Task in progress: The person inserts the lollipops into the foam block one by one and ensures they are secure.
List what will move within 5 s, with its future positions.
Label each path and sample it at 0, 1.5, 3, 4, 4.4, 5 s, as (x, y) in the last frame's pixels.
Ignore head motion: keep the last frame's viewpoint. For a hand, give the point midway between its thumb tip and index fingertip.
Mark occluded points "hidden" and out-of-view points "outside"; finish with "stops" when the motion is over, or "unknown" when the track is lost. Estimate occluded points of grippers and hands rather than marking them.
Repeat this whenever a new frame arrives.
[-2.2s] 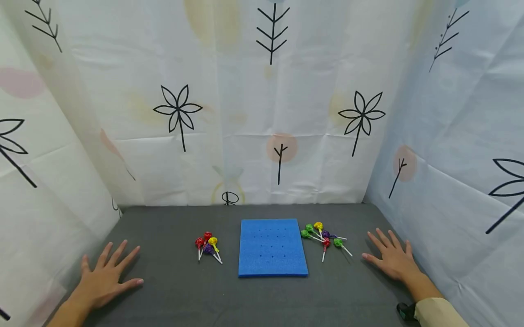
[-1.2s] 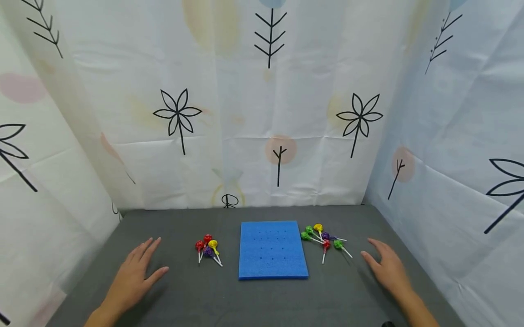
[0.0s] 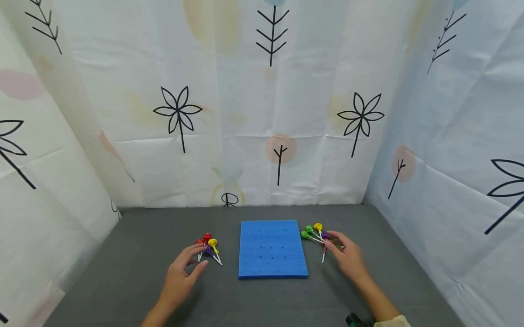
green lollipop: (306, 234) (306, 234) (304, 237) (299, 220) (291, 217) (288, 220)
left hand: (204, 256) (244, 255) (242, 262) stops
right hand: (325, 239) (301, 230) (301, 236) (299, 215) (293, 214) (287, 216)

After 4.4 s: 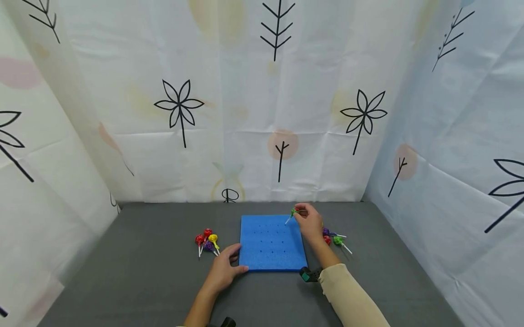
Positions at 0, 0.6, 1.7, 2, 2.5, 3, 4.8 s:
right hand: (294, 211) (288, 212) (286, 211) (288, 210) (302, 209) (309, 215) (305, 232)

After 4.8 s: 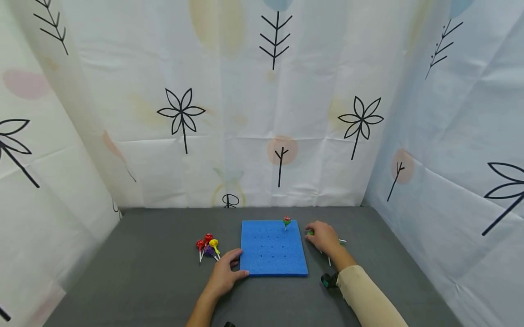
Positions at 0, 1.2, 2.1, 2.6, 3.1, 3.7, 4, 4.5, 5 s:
green lollipop: (310, 233) (309, 231) (285, 227) (277, 224) (275, 221) stops
right hand: (305, 236) (307, 228) (286, 225) (276, 222) (271, 221) stops

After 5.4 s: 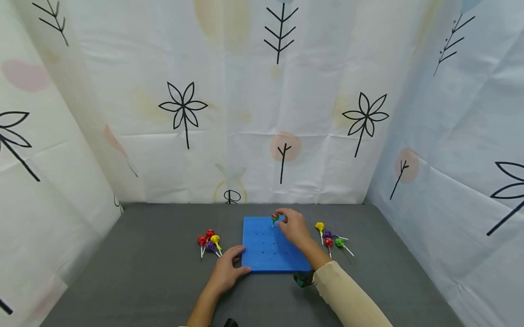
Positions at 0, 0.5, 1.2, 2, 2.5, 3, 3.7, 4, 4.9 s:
right hand: (275, 218) (284, 220) (299, 218) (307, 221) (311, 225) stops

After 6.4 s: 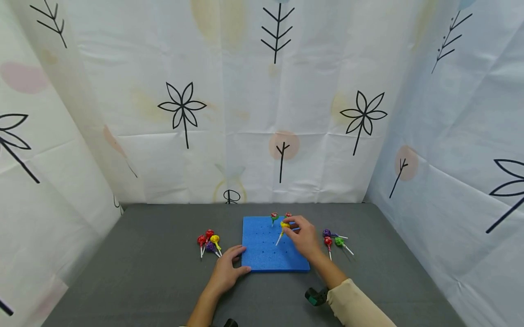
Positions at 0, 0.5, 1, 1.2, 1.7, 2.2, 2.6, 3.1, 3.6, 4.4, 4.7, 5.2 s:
yellow lollipop: (284, 228) (274, 224) (269, 219) (268, 216) (266, 215) (265, 215) stops
right hand: (282, 226) (273, 222) (268, 217) (266, 215) (264, 213) (264, 214) (260, 216) (260, 217) (262, 213) (275, 217) (283, 222) (295, 224)

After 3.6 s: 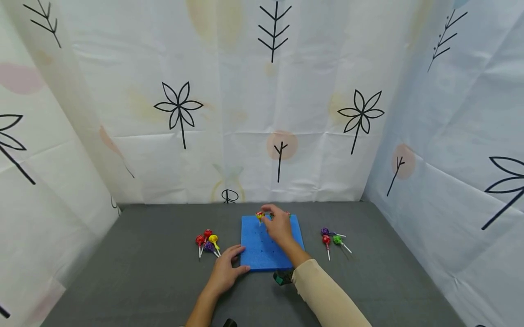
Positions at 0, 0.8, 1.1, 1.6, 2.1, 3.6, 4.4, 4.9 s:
red lollipop: (327, 242) (327, 242) (327, 242) hidden hidden (325, 236) (322, 232) (317, 230)
right hand: (260, 213) (274, 217) (281, 222) (294, 223) (306, 229) (322, 237) (319, 232) (315, 229)

